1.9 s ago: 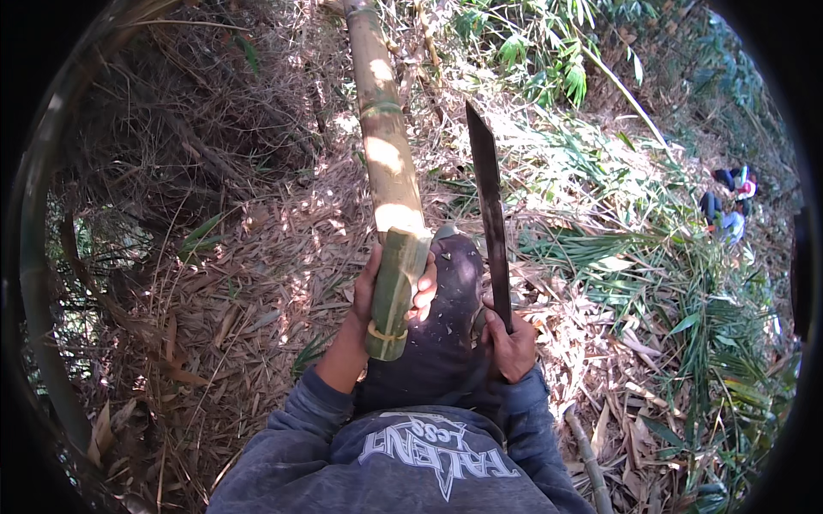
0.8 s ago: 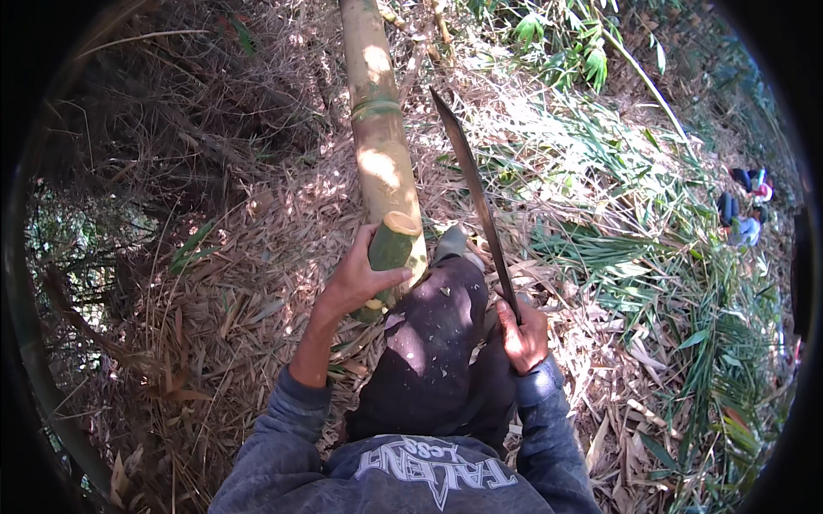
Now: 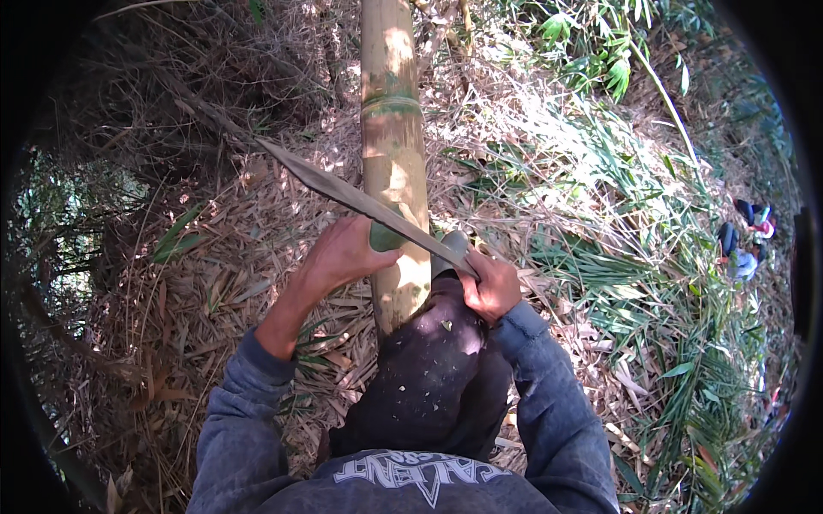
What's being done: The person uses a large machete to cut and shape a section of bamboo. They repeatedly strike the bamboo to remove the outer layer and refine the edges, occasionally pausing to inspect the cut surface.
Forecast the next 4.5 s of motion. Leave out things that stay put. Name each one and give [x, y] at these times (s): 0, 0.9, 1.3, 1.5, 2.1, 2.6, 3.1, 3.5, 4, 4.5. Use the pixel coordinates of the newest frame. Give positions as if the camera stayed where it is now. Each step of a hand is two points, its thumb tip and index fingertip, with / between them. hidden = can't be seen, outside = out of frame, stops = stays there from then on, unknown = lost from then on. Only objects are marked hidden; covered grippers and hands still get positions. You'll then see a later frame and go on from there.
short green bamboo section: [383, 238] [384, 236] [384, 239] [383, 243] [390, 246] [397, 234] [394, 223] [395, 215] [386, 233] [388, 228]
large machete: [379, 212] [383, 195] [370, 196] [373, 217] [389, 195] [468, 188] [421, 192] [345, 208] [362, 204] [381, 195]
right hand: [460, 270]/[466, 264] [455, 259]/[459, 252] [455, 264]/[457, 259] [454, 257]/[457, 254] [469, 264]/[472, 259] [484, 268]/[480, 266] [477, 260]/[478, 259] [446, 257]/[452, 255] [452, 251]/[456, 247] [459, 259]/[461, 255]

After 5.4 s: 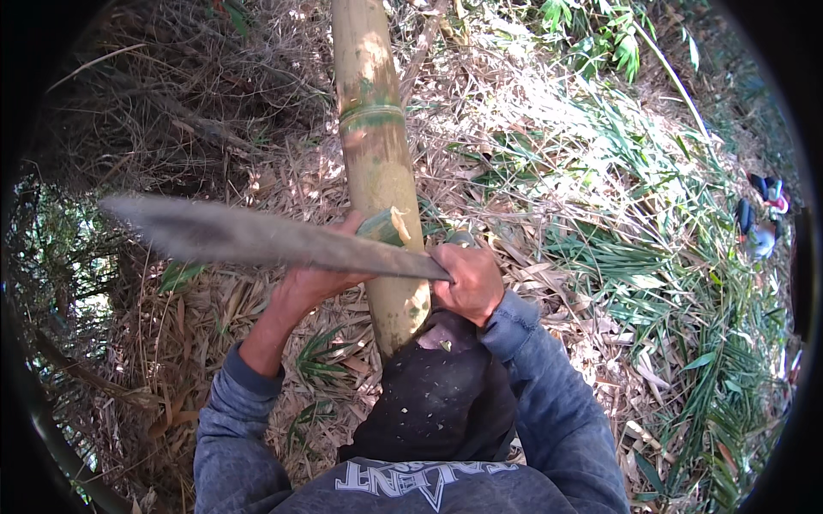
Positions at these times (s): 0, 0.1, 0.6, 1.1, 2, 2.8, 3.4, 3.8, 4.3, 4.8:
short green bamboo section: [377, 230] [377, 227] [377, 242] [377, 232] [376, 243] [379, 242] [371, 246] [371, 248] [378, 245] [373, 234]
large machete: [306, 245] [318, 241] [369, 208] [324, 243] [358, 200] [401, 207] [336, 215] [355, 215] [388, 193] [283, 275]
right hand: [433, 271]/[439, 263] [439, 266]/[443, 257] [454, 263]/[457, 258] [440, 277]/[437, 263] [449, 263]/[451, 254] [464, 264]/[466, 250] [438, 268]/[445, 261] [444, 269]/[448, 258] [467, 269]/[473, 265] [424, 276]/[421, 255]

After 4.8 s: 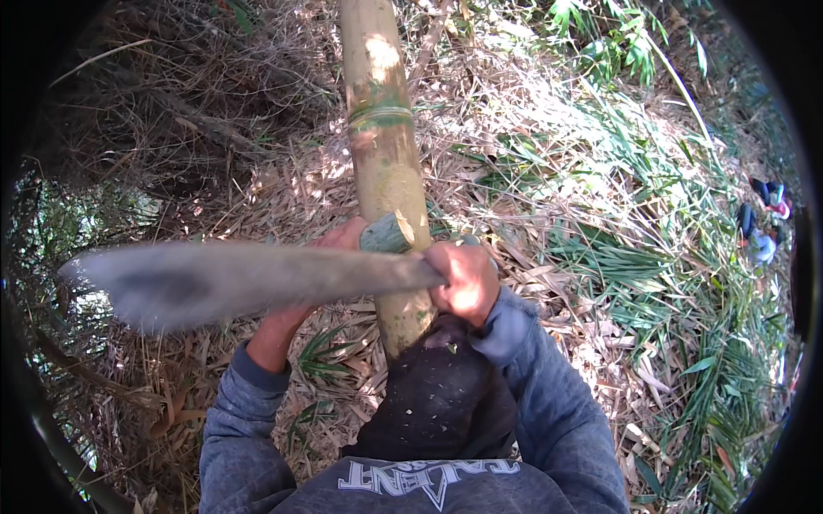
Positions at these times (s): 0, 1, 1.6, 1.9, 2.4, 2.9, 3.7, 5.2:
large machete: [289, 276] [396, 223] [308, 269] [295, 278] [356, 209] [364, 212] [368, 215] [323, 254]
right hand: [431, 279]/[429, 258] [476, 278]/[481, 271] [437, 277]/[439, 263] [435, 284]/[437, 270] [450, 270]/[454, 257] [455, 270]/[461, 265] [447, 267]/[452, 258] [436, 286]/[436, 269]

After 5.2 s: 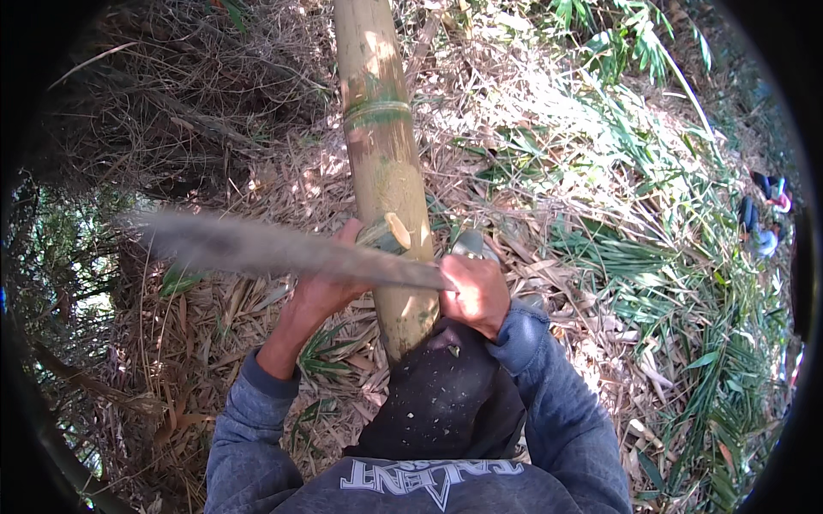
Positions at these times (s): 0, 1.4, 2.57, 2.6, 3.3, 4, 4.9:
short green bamboo section: [378, 239] [371, 257] [376, 253] [376, 250] [362, 302] [393, 479] [413, 502]
large machete: [321, 257] [340, 226] [343, 226] [386, 216] [540, 253] [539, 406] [540, 449]
left hand: [383, 277]/[373, 234] [385, 274]/[366, 232] [387, 274]/[370, 228] [386, 273]/[368, 228] [393, 330]/[362, 268] [389, 500]/[409, 436] outside/[440, 456]
right hand: [438, 288]/[438, 271] [448, 269]/[451, 258] [444, 278]/[449, 269] [452, 273]/[458, 265] [523, 354]/[515, 360] [460, 470]/[466, 436] [438, 496]/[458, 457]

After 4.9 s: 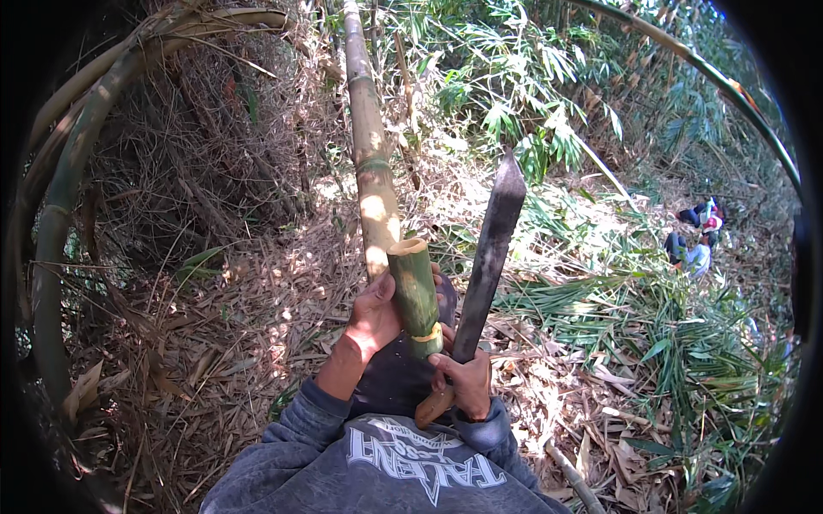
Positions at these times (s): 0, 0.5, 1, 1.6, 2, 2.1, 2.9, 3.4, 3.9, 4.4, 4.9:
short green bamboo section: [415, 297] [418, 295] [415, 300] [418, 306] [421, 302] [422, 303] [430, 301] [417, 301] [415, 297] [374, 260] [367, 246]
large machete: [486, 272] [497, 271] [485, 274] [479, 270] [491, 280] [488, 280] [489, 279] [488, 276] [484, 268] [461, 227] [372, 219]
left hand: [387, 277]/[426, 259] [405, 275]/[427, 262] [383, 264]/[426, 262] [396, 265]/[436, 268] [414, 282]/[435, 270] [409, 282]/[437, 270] [413, 283]/[440, 284] [394, 295]/[438, 286] [395, 286]/[430, 278] [388, 276]/[374, 257] [374, 254]/[362, 240]
right hand: [432, 356]/[439, 326] [432, 352]/[447, 327] [422, 364]/[434, 332] [412, 366]/[422, 346] [423, 362]/[445, 330] [421, 363]/[441, 331] [417, 356]/[442, 327] [411, 365]/[433, 332] [431, 353]/[439, 332] [474, 297]/[470, 288] [431, 255]/[433, 251]

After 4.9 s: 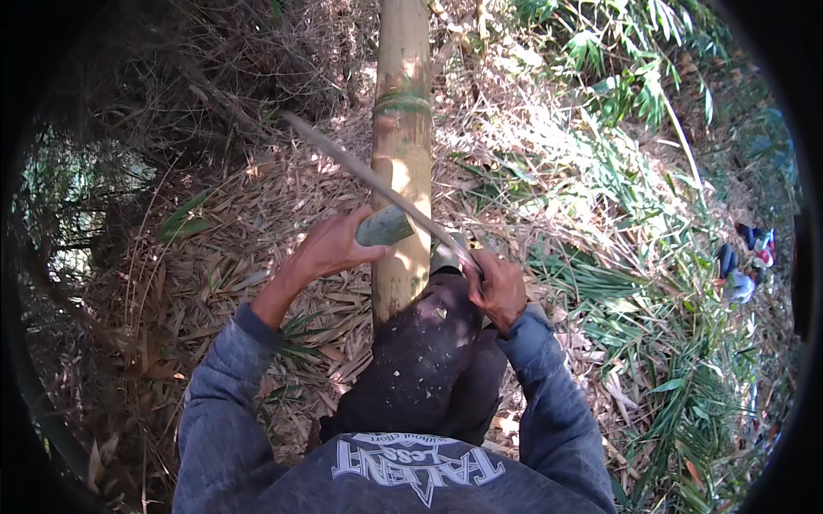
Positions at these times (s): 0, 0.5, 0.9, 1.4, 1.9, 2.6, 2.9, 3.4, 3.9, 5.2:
short green bamboo section: [377, 231] [390, 225] [388, 232] [389, 234] [393, 229] [387, 242] [390, 240] [398, 231] [394, 238] [380, 233]
large machete: [388, 193] [363, 222] [379, 198] [389, 188] [324, 255] [356, 218] [397, 192] [341, 226] [317, 259] [395, 188]
left hand: [384, 250]/[373, 216] [393, 252]/[388, 222] [391, 255]/[385, 219] [392, 256]/[384, 220] [401, 259]/[389, 221] [394, 260]/[380, 224] [394, 258]/[379, 226] [394, 260]/[384, 224] [386, 262]/[377, 226] [383, 254]/[368, 215]
right hand: [466, 266]/[471, 260] [456, 268]/[459, 249] [450, 256]/[455, 244] [455, 259]/[460, 250] [444, 263]/[449, 252] [452, 268]/[457, 255] [464, 264]/[462, 252] [452, 269]/[453, 255] [446, 268]/[451, 256] [456, 257]/[460, 249]

